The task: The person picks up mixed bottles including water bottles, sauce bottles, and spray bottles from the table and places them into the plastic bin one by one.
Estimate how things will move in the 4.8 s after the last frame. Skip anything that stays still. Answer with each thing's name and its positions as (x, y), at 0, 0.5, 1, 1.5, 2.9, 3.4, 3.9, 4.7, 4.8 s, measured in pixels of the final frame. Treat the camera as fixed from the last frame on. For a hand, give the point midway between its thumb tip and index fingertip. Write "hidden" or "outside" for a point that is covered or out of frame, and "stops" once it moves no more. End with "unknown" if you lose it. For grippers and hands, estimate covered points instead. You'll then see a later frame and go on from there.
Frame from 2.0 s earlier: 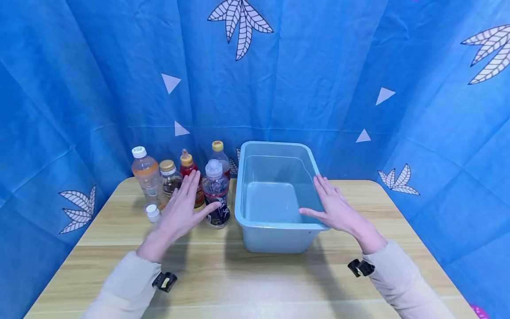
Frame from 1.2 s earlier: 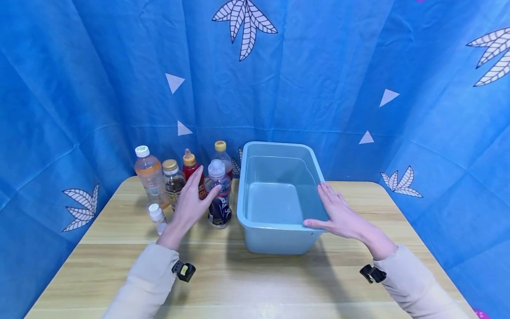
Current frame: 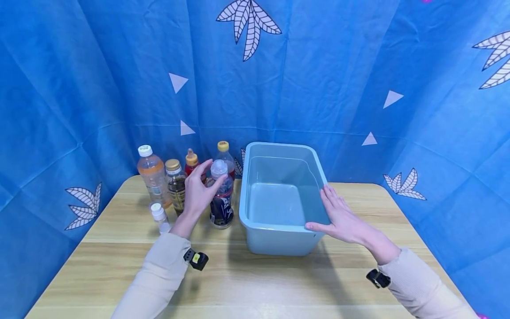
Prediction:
sports drink bottle with dark blue label: (222, 196) (221, 196) (220, 197) (220, 197) (221, 181) (225, 170) (235, 156) (260, 144) (263, 145)
left hand: (215, 167) (216, 166) (216, 168) (215, 165) (220, 140) (226, 126) (240, 108) (263, 98) (266, 99)

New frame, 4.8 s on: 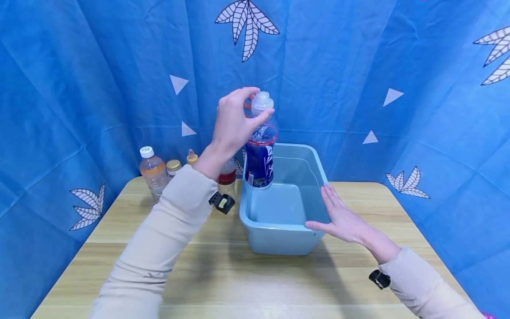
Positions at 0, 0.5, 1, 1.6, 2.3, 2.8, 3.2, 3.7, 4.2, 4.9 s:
sports drink bottle with dark blue label: (261, 145) (272, 150) (278, 154) (278, 165) (285, 172) (289, 174) (291, 174) stops
left hand: (263, 99) (277, 107) (282, 115) (282, 129) (290, 137) (294, 140) (297, 143) stops

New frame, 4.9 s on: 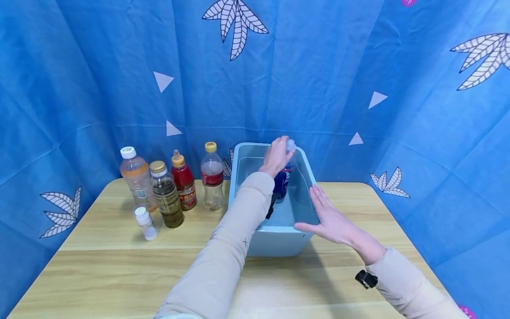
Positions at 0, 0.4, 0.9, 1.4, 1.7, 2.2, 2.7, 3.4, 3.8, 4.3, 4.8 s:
left hand: (289, 144) (289, 142) (290, 141) (289, 142) (286, 145) (275, 149) (264, 153) (238, 151) (224, 152) (213, 150) (208, 146)

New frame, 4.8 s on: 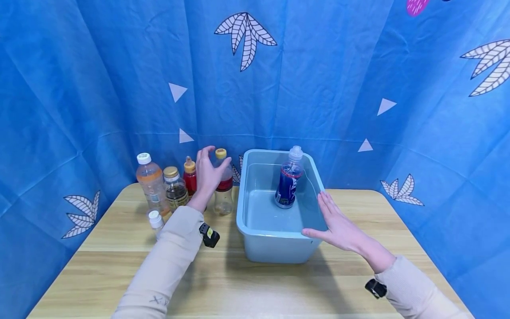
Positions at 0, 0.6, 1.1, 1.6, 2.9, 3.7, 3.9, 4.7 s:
clear cola bottle with red label and yellow cap: (224, 183) (224, 183) (225, 182) (224, 181) (223, 174) (224, 165) (222, 158) (242, 147)
left hand: (218, 152) (218, 151) (218, 151) (217, 150) (214, 135) (216, 114) (217, 106) (239, 92)

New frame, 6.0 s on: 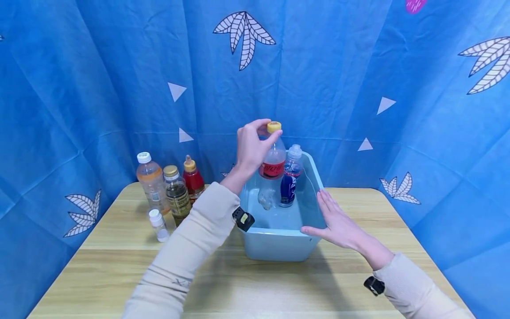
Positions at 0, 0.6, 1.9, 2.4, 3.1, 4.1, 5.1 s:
clear cola bottle with red label and yellow cap: (272, 168) (280, 180) (291, 194) (293, 197) stops
left hand: (274, 125) (283, 141) (295, 161) (298, 165) (299, 165) (299, 167) (291, 179)

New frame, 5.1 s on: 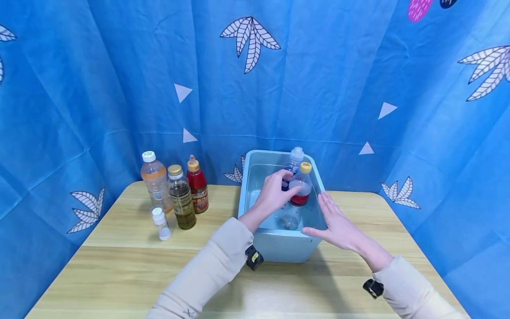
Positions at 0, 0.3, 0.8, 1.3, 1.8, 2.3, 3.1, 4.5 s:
left hand: (294, 180) (287, 182) (271, 187) (253, 188) (230, 191) (209, 188) (180, 181) (171, 170)

